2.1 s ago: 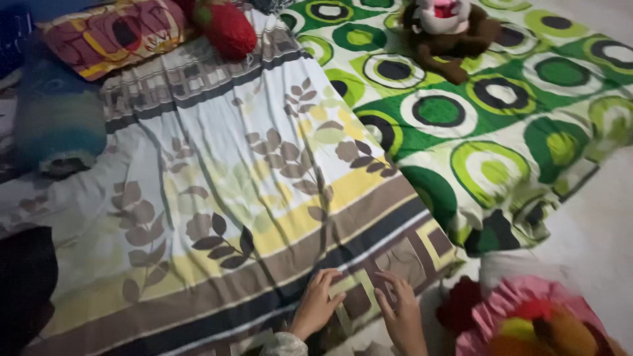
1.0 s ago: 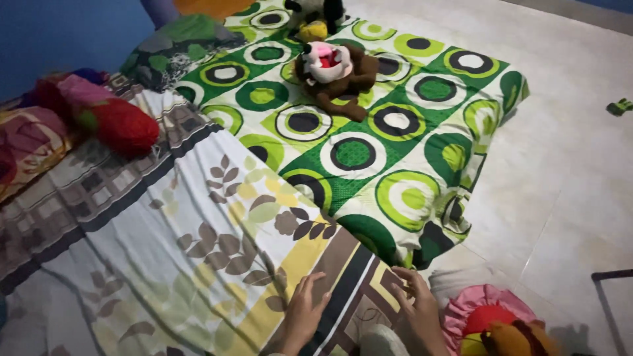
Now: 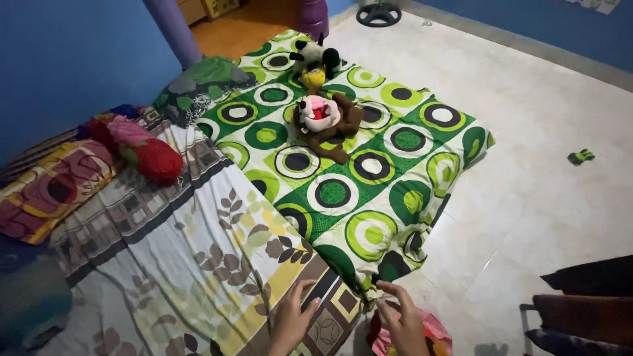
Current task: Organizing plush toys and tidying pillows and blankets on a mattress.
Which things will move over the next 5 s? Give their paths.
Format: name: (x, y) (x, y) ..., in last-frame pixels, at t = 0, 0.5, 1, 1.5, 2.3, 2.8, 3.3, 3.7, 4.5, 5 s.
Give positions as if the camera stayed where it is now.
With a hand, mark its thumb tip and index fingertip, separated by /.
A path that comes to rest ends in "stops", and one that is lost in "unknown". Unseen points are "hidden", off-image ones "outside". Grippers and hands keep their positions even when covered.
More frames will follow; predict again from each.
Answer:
left hand: (317, 299)/(312, 283) (296, 315)/(291, 292) (260, 335)/(260, 308) (321, 259)/(320, 241) (418, 220)/(419, 198) (448, 195)/(449, 179) (514, 125)/(518, 114) (541, 92)/(543, 83) (554, 80)/(556, 72) (605, 54)/(603, 47)
right hand: (378, 302)/(379, 287) (385, 329)/(387, 309) outside/(398, 347) (439, 302)/(444, 284) (480, 256)/(500, 236) (494, 228)/(512, 216) (543, 153)/(562, 148) (570, 117)/(587, 114) (595, 100)/(609, 98) outside

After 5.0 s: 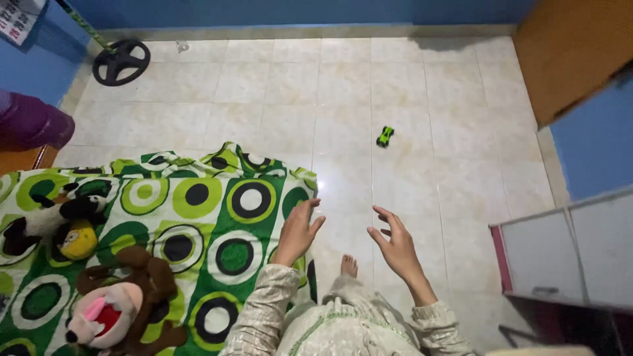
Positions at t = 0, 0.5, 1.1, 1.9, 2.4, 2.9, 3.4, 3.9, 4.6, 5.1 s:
left hand: (323, 218)/(317, 200) (334, 165)/(327, 152) (316, 93)/(309, 83) (286, 47)/(277, 40) (262, 4)/outside outside (211, 11)/(198, 11) (151, 2)/(138, 3) (126, 35)/(113, 40) (70, 20)/(60, 30)
right hand: (369, 228)/(375, 207) (380, 166)/(382, 149) (357, 91)/(359, 79) (322, 36)/(320, 27) outside outside outside outside outside outside

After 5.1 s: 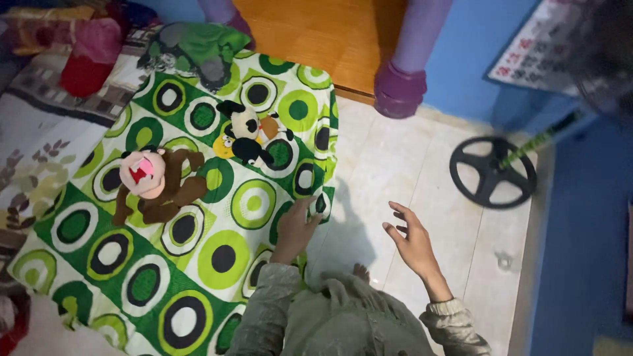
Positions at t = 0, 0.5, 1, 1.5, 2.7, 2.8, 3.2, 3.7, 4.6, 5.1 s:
left hand: (321, 216)/(315, 198) (323, 183)/(316, 170) (280, 136)/(270, 125) (230, 100)/(218, 92) (234, 80)/(217, 79) (236, 84)/(218, 82) (241, 111)/(221, 110) (252, 133)/(231, 136) (256, 146)/(237, 144) (253, 138)/(232, 141)
right hand: (384, 225)/(390, 203) (377, 173)/(377, 155) (329, 123)/(326, 109) (279, 86)/(276, 73) (250, 55)/(241, 55) (249, 61)/(240, 60) (243, 87)/(236, 86) (256, 113)/(244, 108) (258, 121)/(245, 115) (262, 117)/(253, 109)

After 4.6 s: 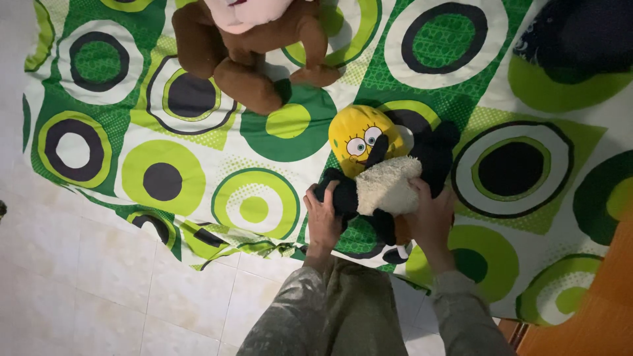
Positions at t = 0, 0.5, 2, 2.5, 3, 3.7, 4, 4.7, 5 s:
black and cream sheep plush: (387, 186) (391, 212) outside outside outside outside outside outside outside
left hand: (340, 216)/(335, 180) (334, 240)/(314, 201) outside outside outside outside outside outside outside
right hand: (402, 210)/(414, 181) (402, 237)/(426, 212) outside outside outside outside outside outside outside

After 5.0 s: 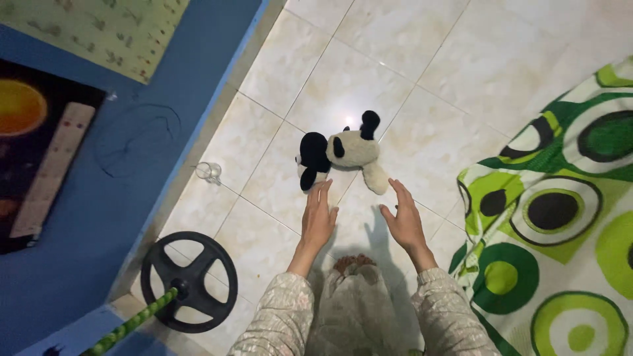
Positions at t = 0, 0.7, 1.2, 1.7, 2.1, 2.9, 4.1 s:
left hand: (336, 209)/(329, 180) (366, 247)/(363, 209) (426, 317)/(441, 276) outside outside outside outside
right hand: (381, 206)/(391, 179) (434, 252)/(457, 216) outside/(591, 331) outside outside outside outside

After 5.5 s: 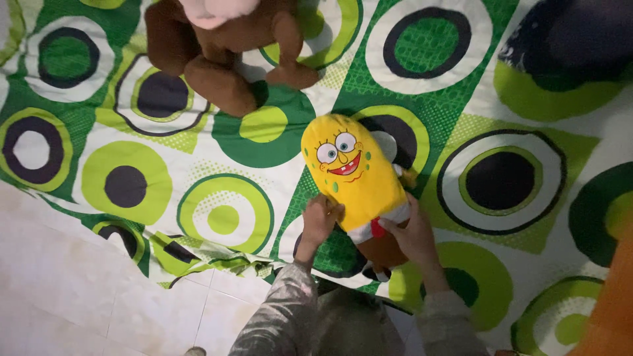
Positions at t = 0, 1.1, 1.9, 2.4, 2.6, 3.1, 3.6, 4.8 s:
yellow SpongeBob plush: (358, 185) outside outside outside outside outside outside outside
left hand: (342, 207)/(329, 206) outside outside outside outside outside outside outside
right hand: (378, 219)/(403, 193) outside/(382, 336) outside outside outside outside outside outside

